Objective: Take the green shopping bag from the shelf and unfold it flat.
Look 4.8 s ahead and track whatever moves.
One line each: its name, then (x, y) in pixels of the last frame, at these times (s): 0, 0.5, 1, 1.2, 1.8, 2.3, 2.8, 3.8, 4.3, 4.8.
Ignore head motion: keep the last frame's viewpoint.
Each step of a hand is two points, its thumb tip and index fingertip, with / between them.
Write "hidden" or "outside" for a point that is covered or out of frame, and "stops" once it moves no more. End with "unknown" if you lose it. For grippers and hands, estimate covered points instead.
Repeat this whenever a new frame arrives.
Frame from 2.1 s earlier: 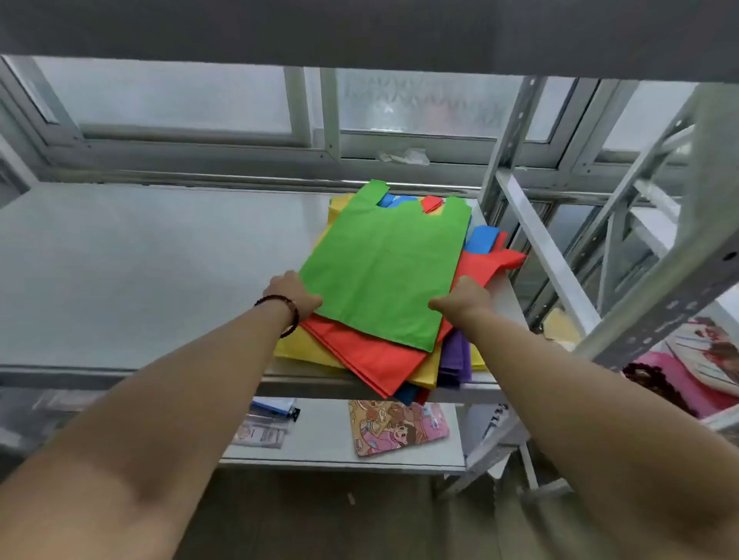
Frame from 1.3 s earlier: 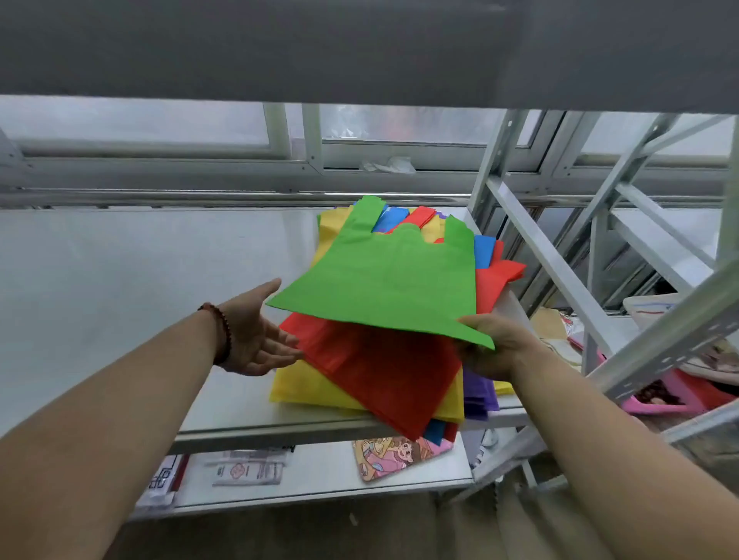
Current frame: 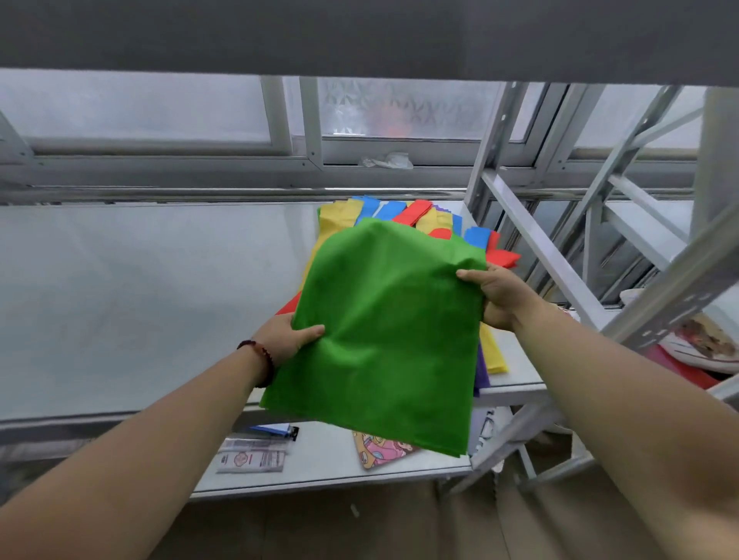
green shopping bag: (387, 329) outside outside outside outside outside outside outside outside outside
left hand: (323, 328)/(321, 320) (523, 542)/(490, 478) outside outside outside outside outside outside outside outside
right hand: (455, 276)/(441, 263) outside outside outside outside outside outside outside outside outside

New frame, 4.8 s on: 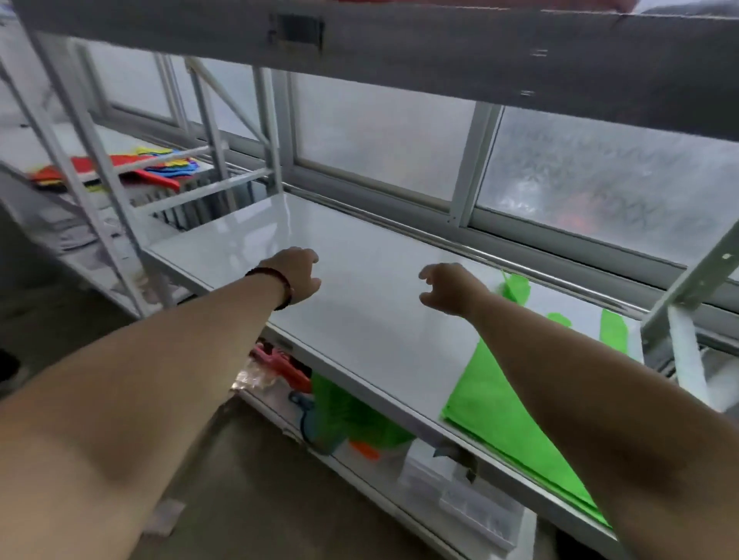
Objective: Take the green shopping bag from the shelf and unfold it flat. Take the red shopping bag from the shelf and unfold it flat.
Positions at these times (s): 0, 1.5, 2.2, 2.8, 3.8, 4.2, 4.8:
red shopping bag: (98, 165) (98, 165) (98, 165) (102, 171) (116, 186) (90, 181) (85, 193)
left hand: (317, 278)/(312, 255) outside outside (60, 168)/(72, 164) (80, 158)/(89, 161) (41, 156)/(34, 151) (42, 167)/(55, 172)
right hand: (424, 293)/(420, 275) outside (27, 163)/(38, 159) (89, 176)/(108, 180) (92, 175)/(103, 179) (85, 161)/(85, 168) (55, 153)/(68, 151)

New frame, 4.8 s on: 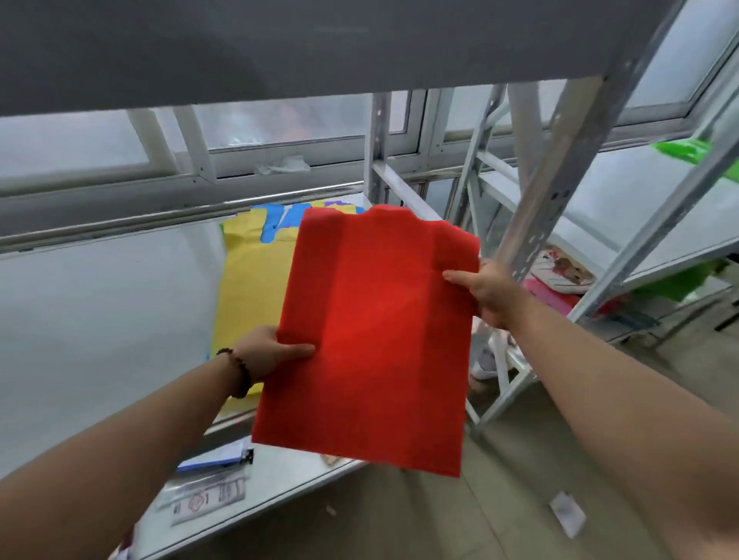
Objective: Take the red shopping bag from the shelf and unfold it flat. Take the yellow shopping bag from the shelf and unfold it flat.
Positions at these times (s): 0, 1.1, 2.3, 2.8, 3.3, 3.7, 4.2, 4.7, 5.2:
red shopping bag: (375, 335) outside outside (712, 212) (642, 222) (652, 215) (638, 167) stops
left hand: (312, 354)/(311, 347) outside outside outside (710, 202)/(681, 198) (725, 198)/(711, 201) outside/(730, 151) outside outside
right hand: (441, 276)/(434, 260) outside outside outside (721, 178)/(715, 175) (733, 160)/outside outside/(733, 140) outside outside

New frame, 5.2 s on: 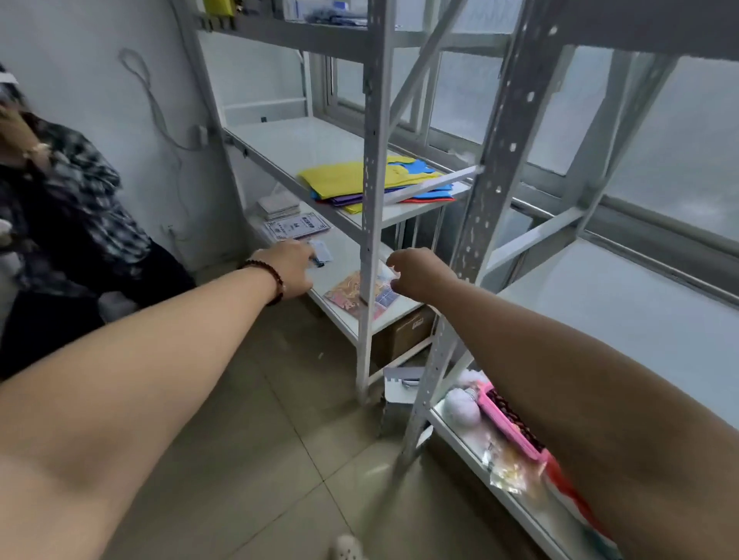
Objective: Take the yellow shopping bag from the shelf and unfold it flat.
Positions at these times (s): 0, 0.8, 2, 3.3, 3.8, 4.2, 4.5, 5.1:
yellow shopping bag: (352, 177) (352, 177) (355, 183) (342, 166) (319, 173) (324, 185) (319, 180) (286, 166)
left hand: (309, 274)/(314, 251) (276, 170)/(283, 160) (335, 171)/(333, 170) (324, 164)/(328, 170) (293, 162)/(300, 167) (317, 170)/(319, 177) (314, 171)/(322, 177) (292, 184)/(304, 189)
right hand: (392, 281)/(385, 259) (326, 176)/(328, 168) (366, 187)/(368, 190) (338, 183)/(354, 193) (352, 169)/(369, 191) (366, 189)/(372, 197) (354, 174)/(360, 185) (310, 154)/(336, 158)

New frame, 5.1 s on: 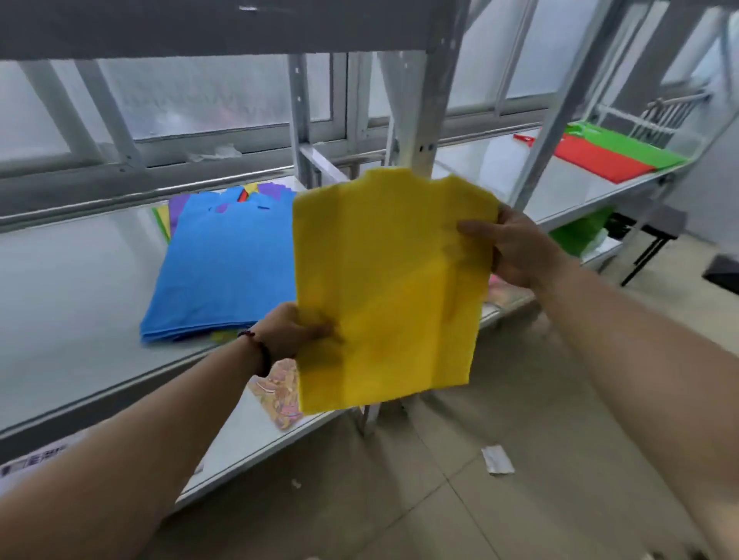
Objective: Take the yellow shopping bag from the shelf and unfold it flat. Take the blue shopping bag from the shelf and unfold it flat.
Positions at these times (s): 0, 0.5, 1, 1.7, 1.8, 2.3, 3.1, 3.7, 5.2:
yellow shopping bag: (390, 289) (622, 305) (663, 237) (652, 180) (636, 180) (577, 137) (554, 167) stops
left hand: (333, 325)/(331, 315) (552, 304)/(535, 287) (616, 231)/(599, 226) (656, 171)/(613, 178) (627, 174)/(604, 174) (572, 139)/(542, 136) (556, 174)/(534, 175) (625, 212)/(601, 210) (223, 312)/(201, 303)
right hand: (458, 223)/(453, 205) (728, 270)/(728, 237) outside (676, 147)/(663, 142) (656, 144)/(645, 142) (590, 116)/(584, 108) (580, 145)/(578, 144) (601, 184)/(583, 178) (304, 270)/(307, 273)

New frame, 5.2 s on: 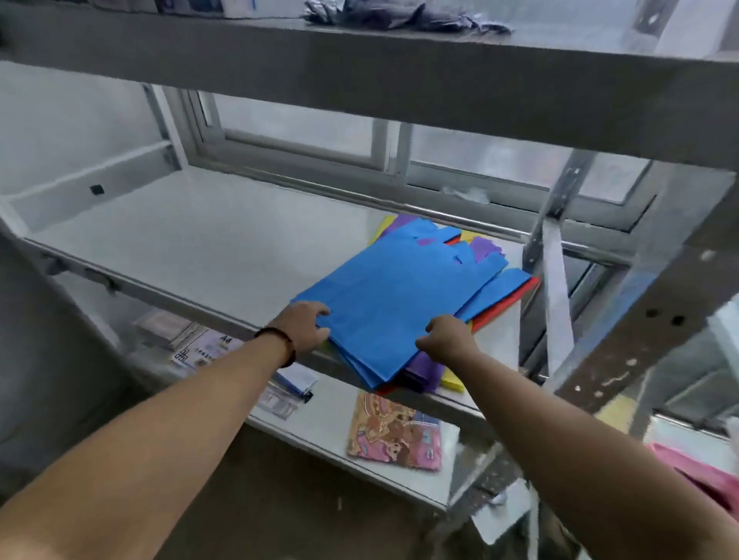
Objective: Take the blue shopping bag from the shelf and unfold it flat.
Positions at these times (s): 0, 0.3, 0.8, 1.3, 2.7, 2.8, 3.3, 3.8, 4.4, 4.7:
blue shopping bag: (390, 298) (382, 292) (373, 279) (372, 301) (494, 469) (560, 540) outside outside outside outside
left hand: (326, 328)/(325, 308) (337, 317)/(342, 316) (336, 295)/(330, 307) (339, 284)/(346, 298) (407, 425)/(424, 404) (449, 463)/(476, 432) outside outside outside outside
right hand: (423, 342)/(426, 347) (416, 339)/(420, 337) (395, 324)/(390, 320) (415, 316)/(409, 324) (686, 528)/(725, 498) outside unknown

